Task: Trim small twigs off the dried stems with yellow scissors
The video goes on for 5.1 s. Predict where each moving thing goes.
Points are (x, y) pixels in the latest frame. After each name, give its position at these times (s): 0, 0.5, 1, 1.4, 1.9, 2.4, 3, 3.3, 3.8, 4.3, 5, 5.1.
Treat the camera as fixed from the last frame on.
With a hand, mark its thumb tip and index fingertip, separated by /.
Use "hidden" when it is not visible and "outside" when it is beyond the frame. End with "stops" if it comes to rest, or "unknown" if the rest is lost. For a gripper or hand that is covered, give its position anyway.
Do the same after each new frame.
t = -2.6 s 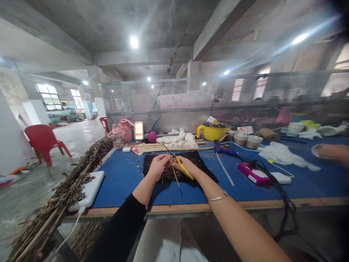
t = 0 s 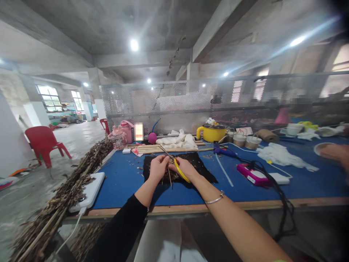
thin dried stem: (169, 170) (167, 170) (172, 171) (171, 169) (171, 169) (169, 167) (170, 168) (169, 168) (168, 168) (167, 167) (167, 163) (167, 162)

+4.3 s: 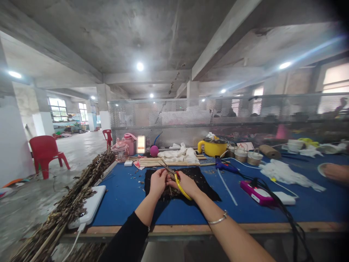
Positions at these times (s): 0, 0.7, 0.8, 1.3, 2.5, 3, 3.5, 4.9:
thin dried stem: (169, 181) (169, 177) (168, 177) (161, 171) (168, 178) stops

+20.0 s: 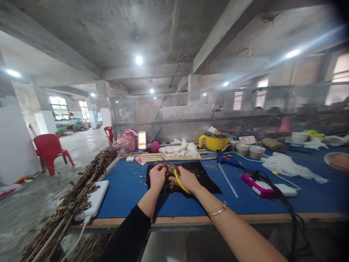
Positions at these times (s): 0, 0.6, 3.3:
left hand: (166, 168)/(168, 166) (166, 168)/(169, 169) (77, 165)/(72, 172)

